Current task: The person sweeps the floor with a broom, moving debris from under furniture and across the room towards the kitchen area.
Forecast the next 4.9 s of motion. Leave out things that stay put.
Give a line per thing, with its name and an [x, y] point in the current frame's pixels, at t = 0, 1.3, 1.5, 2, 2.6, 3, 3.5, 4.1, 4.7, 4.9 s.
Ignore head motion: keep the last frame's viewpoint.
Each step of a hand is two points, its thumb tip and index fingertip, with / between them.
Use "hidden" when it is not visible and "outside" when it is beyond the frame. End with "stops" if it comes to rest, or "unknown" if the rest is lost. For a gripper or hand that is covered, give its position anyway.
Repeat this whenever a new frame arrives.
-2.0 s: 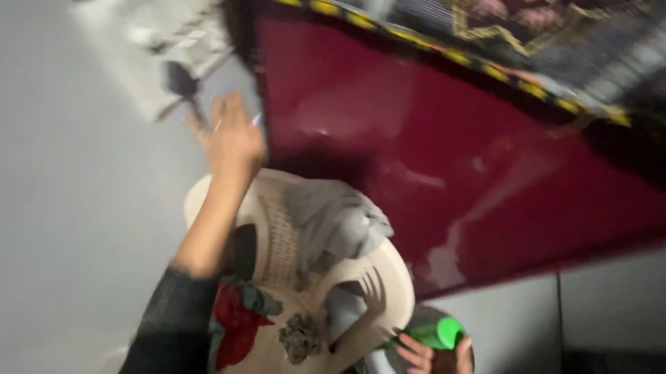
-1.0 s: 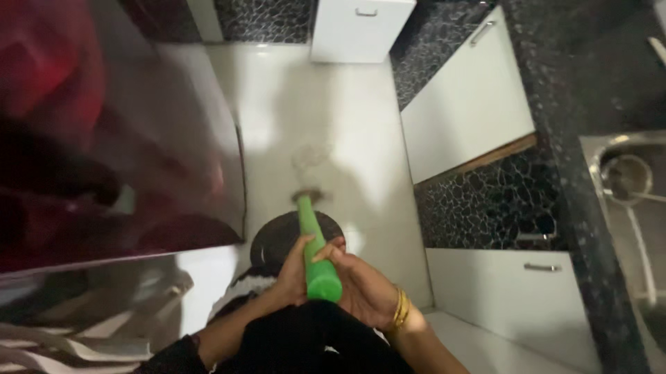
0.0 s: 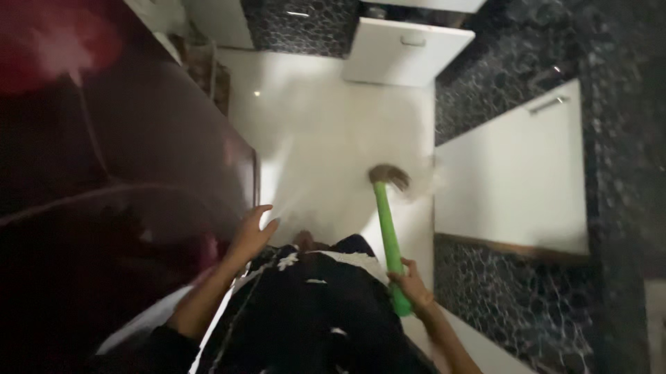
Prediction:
grass broom with green handle: [387, 229] [282, 73] [271, 84] [267, 53] outside outside outside [368, 81] [407, 111] [409, 147]
left hand: [276, 222]/[270, 207] [249, 40]/[241, 33] [219, 18]/[217, 10] [204, 34]/[186, 28] outside outside outside outside outside outside
right hand: [390, 276]/[401, 263] [317, 94]/[317, 91] [320, 81]/[319, 81] [320, 48]/[310, 44] outside [202, 7]/[200, 3] [264, 4]/[271, 14] [352, 108]/[359, 116] [374, 124]/[379, 133] [358, 142]/[370, 154]

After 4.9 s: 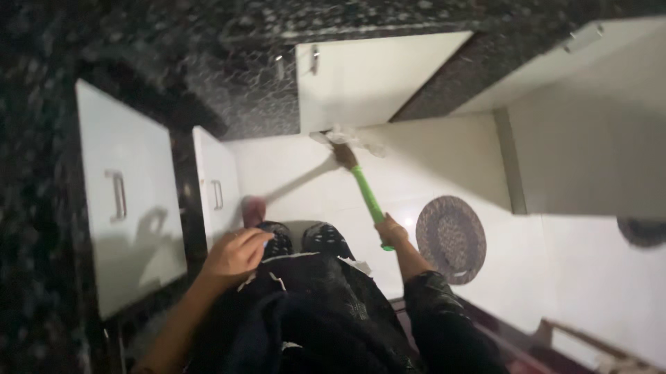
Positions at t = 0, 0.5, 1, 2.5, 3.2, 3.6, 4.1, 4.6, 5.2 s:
grass broom with green handle: [362, 184] [352, 188] [337, 191] [373, 196] [454, 170] [374, 199] [417, 187] [292, 324] [274, 161]
clear crumpled plastic bag: [352, 140] [423, 149] [468, 161] [468, 161] [468, 161] [468, 161] [468, 161] hidden hidden
left hand: [262, 245]/[269, 236] [223, 185]/[231, 181] [195, 178]/[204, 172] [373, 141]/[380, 141] [433, 158]/[432, 156] [458, 250]/[446, 226] [419, 278]/[402, 254] [333, 309]/[322, 301] [368, 263]/[350, 265]
right hand: [373, 240]/[377, 223] [337, 249]/[359, 243] [342, 253]/[349, 241] [390, 264]/[395, 246] [440, 229]/[451, 222] [434, 228]/[428, 225] [442, 221]/[447, 217] [344, 256]/[317, 260] [314, 161]/[319, 160]

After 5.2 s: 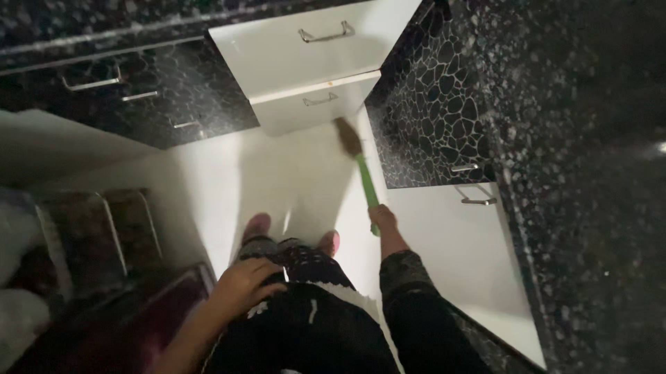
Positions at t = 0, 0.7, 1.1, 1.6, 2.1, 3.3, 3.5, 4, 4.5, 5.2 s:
grass broom with green handle: [362, 169] [369, 187] [365, 243] [209, 281] [264, 253] [353, 173] [385, 187] [381, 261] [278, 305] [382, 329]
left hand: [281, 290]/[277, 269] [317, 290]/[311, 271] [292, 312]/[285, 291] [211, 364]/[215, 353] outside/[195, 364] [292, 310]/[289, 303] [302, 311]/[302, 300] outside/[292, 365] outside outside
right hand: [368, 210]/[369, 214] [364, 218]/[365, 224] [364, 266]/[355, 269] [251, 315]/[254, 321] [277, 276]/[278, 283] [362, 199]/[358, 204] [379, 211]/[374, 215] [374, 265]/[365, 266] [292, 350]/[292, 348] [362, 344]/[360, 344]

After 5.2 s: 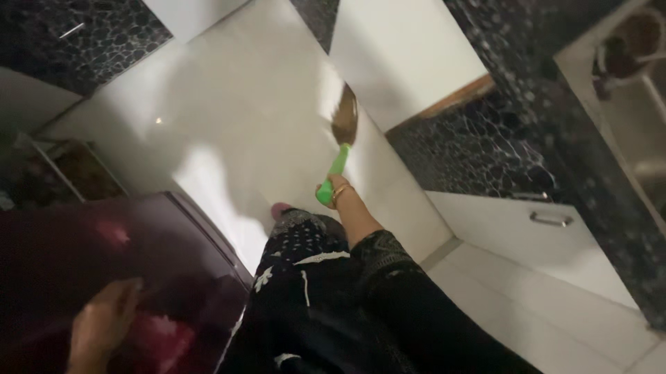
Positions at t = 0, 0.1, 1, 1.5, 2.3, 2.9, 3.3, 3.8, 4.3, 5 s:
grass broom with green handle: [341, 154] [352, 173] [369, 218] [313, 171] [362, 301] [326, 308] [319, 318] [314, 311] [317, 343] [325, 261]
clear crumpled plastic bag: hidden hidden [391, 249] [391, 249] [364, 312] [341, 281] [332, 330] [332, 301] [342, 366] [305, 315]
left hand: [134, 287]/[132, 282] [139, 286]/[138, 275] [172, 259]/[160, 255] [226, 160]/[229, 152] [276, 195]/[282, 189] [344, 202]/[351, 202] [346, 214]/[350, 217] [350, 186]/[354, 191] [354, 176]/[358, 180] [347, 171]/[351, 175]
right hand: [327, 174]/[326, 178] [334, 183]/[333, 186] [353, 250]/[353, 247] [289, 214]/[295, 212] [331, 281]/[325, 281] [278, 322]/[281, 317] [247, 314]/[258, 329] [251, 314]/[258, 321] [286, 328]/[283, 323] [273, 271]/[281, 272]

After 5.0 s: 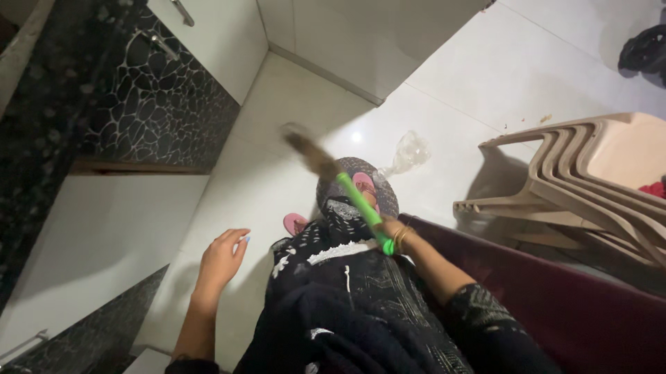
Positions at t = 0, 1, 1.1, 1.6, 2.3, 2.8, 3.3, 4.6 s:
grass broom with green handle: [346, 184] [365, 177] [388, 170] [281, 193] [289, 124] [390, 156] [440, 184] [483, 99]
clear crumpled plastic bag: [408, 153] [408, 153] [408, 153] [408, 153] [408, 153] [408, 153] [408, 153] [478, 61]
left hand: [246, 239]/[248, 231] [249, 233]/[251, 226] [249, 236]/[251, 229] [263, 223]/[265, 215] [234, 268]/[236, 260] [272, 214]/[275, 207] [343, 142]/[346, 136] outside
right hand: [374, 228]/[373, 217] [392, 220]/[392, 216] [400, 207]/[399, 212] [327, 235]/[325, 228] [303, 150]/[305, 161] [395, 193]/[392, 201] [454, 243]/[456, 231] [443, 149]/[459, 151]

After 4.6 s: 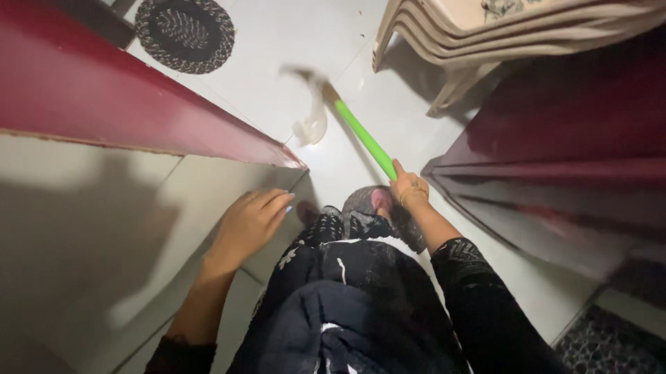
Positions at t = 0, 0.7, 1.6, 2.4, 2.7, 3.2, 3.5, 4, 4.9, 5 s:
grass broom with green handle: [351, 122] [377, 143] [359, 49] outside outside outside outside outside outside outside
clear crumpled plastic bag: [312, 121] [339, 70] outside outside outside stops
left hand: [286, 210]/[289, 197] [330, 170]/[337, 158] [300, 14]/[298, 7] outside outside outside outside outside outside outside
right hand: [392, 182]/[396, 161] [439, 183]/[435, 166] [419, 101]/[401, 91] outside outside outside outside outside outside outside

